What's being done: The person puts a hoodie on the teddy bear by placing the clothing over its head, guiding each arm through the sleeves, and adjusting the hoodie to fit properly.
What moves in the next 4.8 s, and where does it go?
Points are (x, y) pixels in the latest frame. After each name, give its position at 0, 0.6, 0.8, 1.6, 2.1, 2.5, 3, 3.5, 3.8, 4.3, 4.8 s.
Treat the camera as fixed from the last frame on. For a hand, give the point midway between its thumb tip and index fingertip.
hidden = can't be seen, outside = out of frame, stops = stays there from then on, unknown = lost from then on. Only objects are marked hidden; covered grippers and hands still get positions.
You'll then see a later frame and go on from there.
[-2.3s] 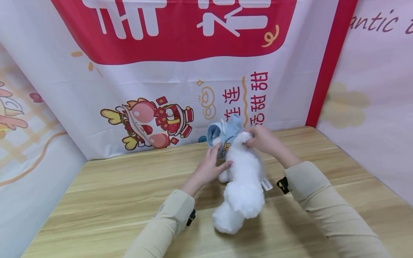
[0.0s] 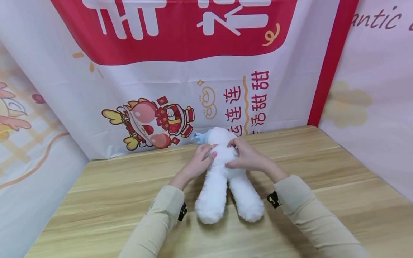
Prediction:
white teddy bear: (224, 166) (231, 172) (233, 173) (228, 177) (227, 181) (229, 183) (229, 185) (222, 182) stops
light blue toy hoodie: (199, 138) (203, 142) (204, 142) (198, 144) (210, 147) (219, 150) (223, 148) (222, 147) (221, 146) (222, 148) (224, 149)
left hand: (214, 149) (223, 158) (223, 158) (214, 142) (215, 149) (218, 151) (216, 154) (213, 149) stops
right hand: (224, 156) (224, 137) (223, 138) (225, 145) (222, 146) (221, 149) (225, 154) (225, 154) (221, 150) (228, 152) (229, 151)

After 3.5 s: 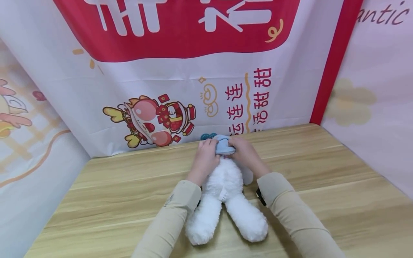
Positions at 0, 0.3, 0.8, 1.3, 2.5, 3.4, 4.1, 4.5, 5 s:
light blue toy hoodie: (223, 145) (222, 145) (224, 146) (225, 147) (225, 150) (226, 154) stops
left hand: (215, 147) (213, 147) (213, 148) (215, 148) (219, 153) (218, 158) (218, 153) stops

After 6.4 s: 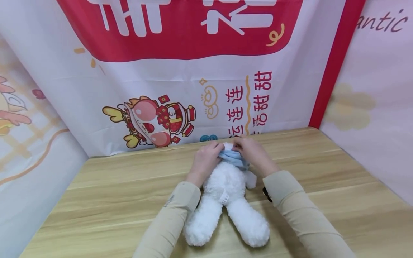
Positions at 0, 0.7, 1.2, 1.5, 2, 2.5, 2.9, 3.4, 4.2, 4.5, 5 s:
white teddy bear: (225, 183) (233, 186) (231, 184) (229, 180) (220, 173) (222, 172) (224, 172) (224, 172) (223, 174) stops
light blue toy hoodie: (233, 158) (235, 156) (234, 155) (235, 152) (218, 145) (223, 144) (223, 143) (223, 143) (220, 146) (223, 147) (221, 150)
left hand: (220, 151) (223, 155) (221, 154) (221, 153) (206, 146) (210, 148) (210, 147) (209, 150) (211, 152) stops
right hand: (231, 149) (238, 144) (240, 141) (240, 139) (226, 150) (233, 149) (229, 149) (229, 145) (225, 149) stops

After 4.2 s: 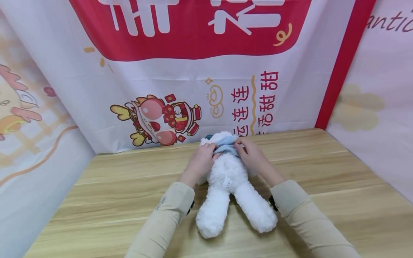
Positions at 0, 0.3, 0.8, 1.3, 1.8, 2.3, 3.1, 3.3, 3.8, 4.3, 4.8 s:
light blue toy hoodie: (226, 145) (228, 147) (226, 150) (228, 152) (228, 152) (226, 156) (225, 154) (224, 150) (225, 148) (226, 149) (224, 154)

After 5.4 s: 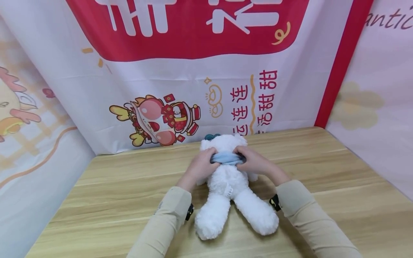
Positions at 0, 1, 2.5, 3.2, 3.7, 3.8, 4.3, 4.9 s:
light blue toy hoodie: (226, 158) (223, 154) (222, 154) (224, 152) (224, 150) (224, 151) (222, 153) (226, 157)
right hand: (232, 162) (232, 159) (229, 157) (232, 159) (233, 160) (233, 162) (231, 167) (235, 171)

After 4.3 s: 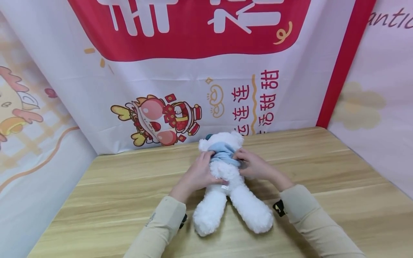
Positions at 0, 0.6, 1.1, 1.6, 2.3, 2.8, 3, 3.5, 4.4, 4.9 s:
left hand: (219, 167) (215, 166) (210, 162) (209, 163) (206, 161) (208, 162) (207, 164) (206, 163) (209, 163) (216, 163)
right hand: (232, 167) (237, 171) (236, 164) (237, 162) (238, 163) (223, 166) (226, 169) (227, 166) (230, 164) (227, 157)

